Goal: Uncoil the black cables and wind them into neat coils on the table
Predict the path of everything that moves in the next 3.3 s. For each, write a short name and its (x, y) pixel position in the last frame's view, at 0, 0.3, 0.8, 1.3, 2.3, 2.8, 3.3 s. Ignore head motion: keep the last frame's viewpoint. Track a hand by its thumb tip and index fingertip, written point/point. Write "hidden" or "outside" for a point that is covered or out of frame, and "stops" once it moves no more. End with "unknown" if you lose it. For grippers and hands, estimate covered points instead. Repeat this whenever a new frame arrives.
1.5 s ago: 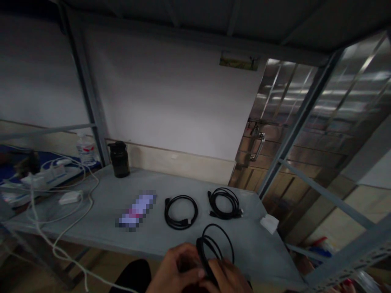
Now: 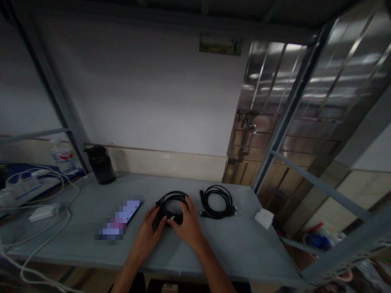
black cable: (172, 208) (174, 206) (174, 207) (173, 207) (175, 208) (179, 201) (177, 202)
black cable: (217, 201) (217, 201) (217, 201) (217, 201) (227, 205) (229, 203) (233, 203)
left hand: (163, 217)/(161, 208) (161, 217)/(161, 206) (155, 216)/(158, 207) (155, 217)/(156, 208) (170, 224)/(163, 206) (176, 214)/(167, 198) (174, 214)/(166, 199)
right hand: (168, 223)/(178, 201) (169, 218)/(179, 204) (194, 200)/(193, 205) (192, 201)/(191, 206) (219, 218)/(223, 218) (227, 211)/(227, 214) (249, 201)/(245, 205)

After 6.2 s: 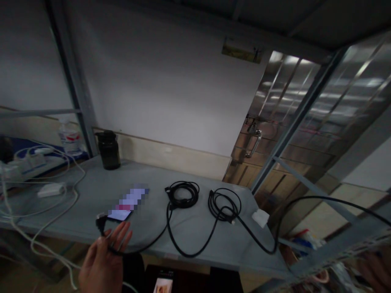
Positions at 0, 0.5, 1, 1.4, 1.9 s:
black cable: (214, 230) (214, 229) (208, 219) (176, 233) (179, 229)
left hand: (108, 235)/(112, 235) (108, 234)/(111, 237) (126, 230)/(130, 230) (162, 228)/(166, 223) (168, 220)/(175, 219)

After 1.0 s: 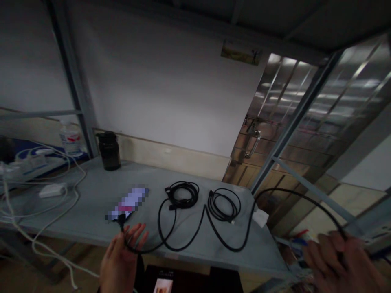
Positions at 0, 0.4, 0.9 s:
black cable: (208, 218) (176, 233) (179, 228)
left hand: (126, 230)/(130, 230) (162, 228)/(166, 223) (168, 220)/(175, 219)

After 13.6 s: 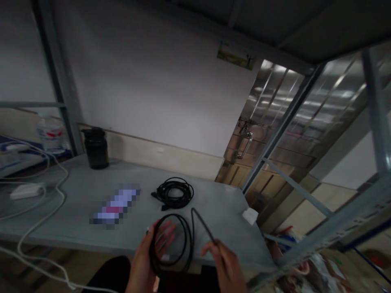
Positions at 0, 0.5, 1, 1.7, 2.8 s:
black cable: (175, 242) (182, 240) (186, 216) (189, 196) (188, 199)
left hand: (155, 225)/(161, 221) (168, 228)/(173, 224) (173, 186)/(169, 184) (178, 188)/(175, 186) (184, 192)/(182, 186)

